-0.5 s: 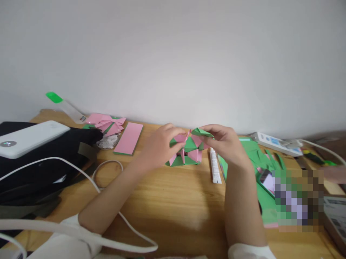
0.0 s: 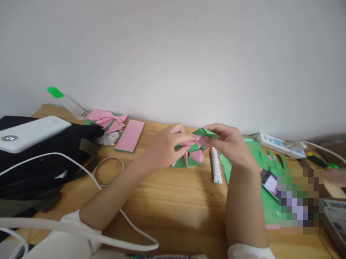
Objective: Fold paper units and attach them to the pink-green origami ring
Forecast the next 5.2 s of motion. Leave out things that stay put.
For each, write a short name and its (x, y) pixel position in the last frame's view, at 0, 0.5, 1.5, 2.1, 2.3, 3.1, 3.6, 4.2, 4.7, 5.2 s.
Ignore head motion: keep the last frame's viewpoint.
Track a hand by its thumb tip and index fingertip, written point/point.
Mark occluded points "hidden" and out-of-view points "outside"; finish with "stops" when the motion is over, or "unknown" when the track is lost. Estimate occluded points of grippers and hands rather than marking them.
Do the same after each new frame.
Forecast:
pink-green origami ring: (190, 150) (189, 151) (188, 147) (185, 152) (184, 153) (182, 155) (181, 159) (183, 163) (184, 162) (184, 154)
left hand: (189, 145)/(197, 141) (190, 148)/(191, 142) (179, 133)/(182, 133) (181, 137)/(182, 139) (183, 137)/(183, 140) (181, 144)/(183, 144) (180, 152)/(181, 150) (178, 160)/(180, 168) (184, 152)/(186, 157) (188, 142)/(187, 142)
right hand: (202, 139)/(200, 134) (199, 138)/(195, 135) (201, 137)/(189, 130) (201, 141)/(192, 141) (202, 142)/(192, 141) (199, 145)/(193, 147) (200, 147)/(187, 146) (202, 166)/(188, 162) (202, 159)/(188, 153) (198, 143)/(190, 137)

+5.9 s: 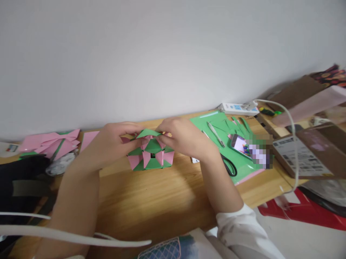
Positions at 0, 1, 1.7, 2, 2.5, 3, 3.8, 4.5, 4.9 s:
pink-green origami ring: (151, 152) (151, 155) (149, 168) (150, 175) (148, 169) (145, 172) (145, 182) (148, 180) (153, 178)
left hand: (151, 139)/(152, 137) (151, 147)/(155, 146) (143, 204)/(155, 195) (144, 215)/(152, 208) (154, 194)/(156, 190) (153, 196)/(155, 194) (153, 201)/(154, 192) (152, 192)/(147, 186) (146, 178)/(145, 172)
right hand: (161, 136)/(163, 144) (156, 134)/(165, 143) (173, 204)/(166, 207) (171, 211)/(164, 214) (164, 187)/(161, 193) (158, 185)/(161, 192) (156, 186)/(164, 189) (158, 178)/(166, 182) (151, 166)/(156, 175)

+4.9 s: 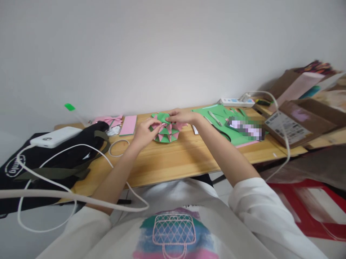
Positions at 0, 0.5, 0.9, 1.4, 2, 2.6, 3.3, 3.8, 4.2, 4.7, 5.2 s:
pink-green origami ring: (166, 128) (161, 109) (162, 107) (162, 111) (165, 128) (166, 125) (167, 123) (172, 112) (169, 101) (168, 103) (168, 107)
left hand: (162, 125)/(162, 125) (164, 88)/(160, 89) (169, 83)/(162, 88) (162, 120)/(165, 121) (161, 142)/(163, 143) (161, 141)/(163, 138) (162, 138)/(164, 135) (164, 107)/(164, 109) (161, 91)/(160, 97) (163, 92)/(162, 99) (167, 98)/(165, 107)
right hand: (165, 121)/(168, 124) (163, 86)/(167, 89) (168, 81)/(170, 86) (177, 117)/(174, 120) (182, 151)/(177, 146) (188, 148)/(184, 142) (180, 136)/(178, 128) (181, 105)/(179, 106) (180, 89)/(180, 94) (180, 89)/(181, 97) (174, 94)/(179, 102)

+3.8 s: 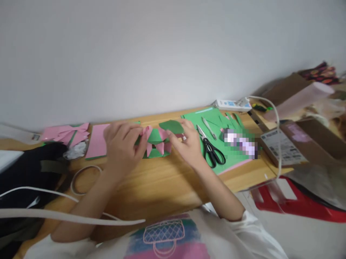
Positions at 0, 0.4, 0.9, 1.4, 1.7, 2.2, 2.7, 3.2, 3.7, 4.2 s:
pink-green origami ring: (157, 141) (151, 131) (150, 133) (150, 138) (151, 137) (150, 134) (152, 134) (154, 133) stops
smartphone: (236, 140) (236, 140) (236, 140) (236, 140) (236, 140) (236, 140) (236, 140) (236, 140) (244, 145) (244, 146)
left hand: (145, 135)/(145, 136) (137, 116)/(137, 124) (142, 118)/(141, 126) (148, 124)/(146, 136) (146, 123)/(143, 133) (147, 122)/(144, 131) (149, 126)/(145, 134) (147, 123)/(142, 131) (147, 125)/(145, 131) (148, 125)/(145, 131)
right hand: (170, 132)/(167, 131) (167, 109)/(169, 115) (168, 109)/(169, 119) (159, 118)/(167, 127) (163, 120)/(167, 117) (167, 118)/(171, 123) (162, 122)/(166, 113) (250, 150)/(253, 149) (244, 153)/(251, 150) (244, 152)/(251, 147)

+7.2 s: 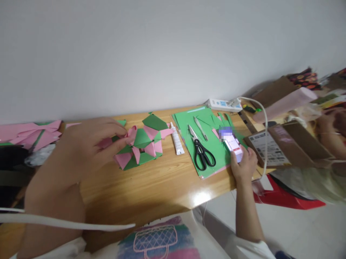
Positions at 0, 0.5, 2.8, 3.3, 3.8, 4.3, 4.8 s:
pink-green origami ring: (140, 145) (133, 147) (131, 136) (130, 138) (129, 141) (131, 140) (132, 138)
left hand: (130, 136)/(127, 142) (125, 136)/(124, 145) (122, 129)/(124, 131) (128, 130)/(126, 134) (123, 129)/(123, 136) (126, 126)/(128, 132) (126, 124)/(132, 123)
right hand: (232, 151)/(238, 145) (188, 139)/(192, 116) unknown

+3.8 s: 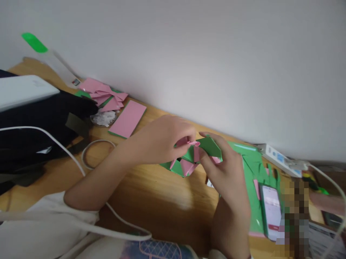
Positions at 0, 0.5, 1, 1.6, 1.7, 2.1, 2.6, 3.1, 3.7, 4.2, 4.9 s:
pink-green origami ring: (188, 158) (191, 157) (195, 158) (200, 164) (200, 165) (200, 165) (200, 163) stops
left hand: (191, 143)/(187, 150) (196, 143)/(192, 148) (199, 142)/(203, 143) (204, 150)/(203, 153) (204, 153)/(203, 157) (206, 156)/(203, 158) (203, 147)/(203, 150) (203, 144)/(204, 148) (203, 146)/(201, 150) (201, 144)/(199, 150) (201, 148)/(204, 149)
right hand: (202, 149)/(197, 136) (201, 146)/(199, 142) (205, 145)/(202, 141) (234, 161)/(220, 145) (215, 160)/(214, 150) (206, 159)/(206, 159) (206, 152)/(204, 153) (207, 151)/(205, 151) (206, 151)/(203, 151) (204, 150)/(203, 151) (206, 147)/(203, 146)

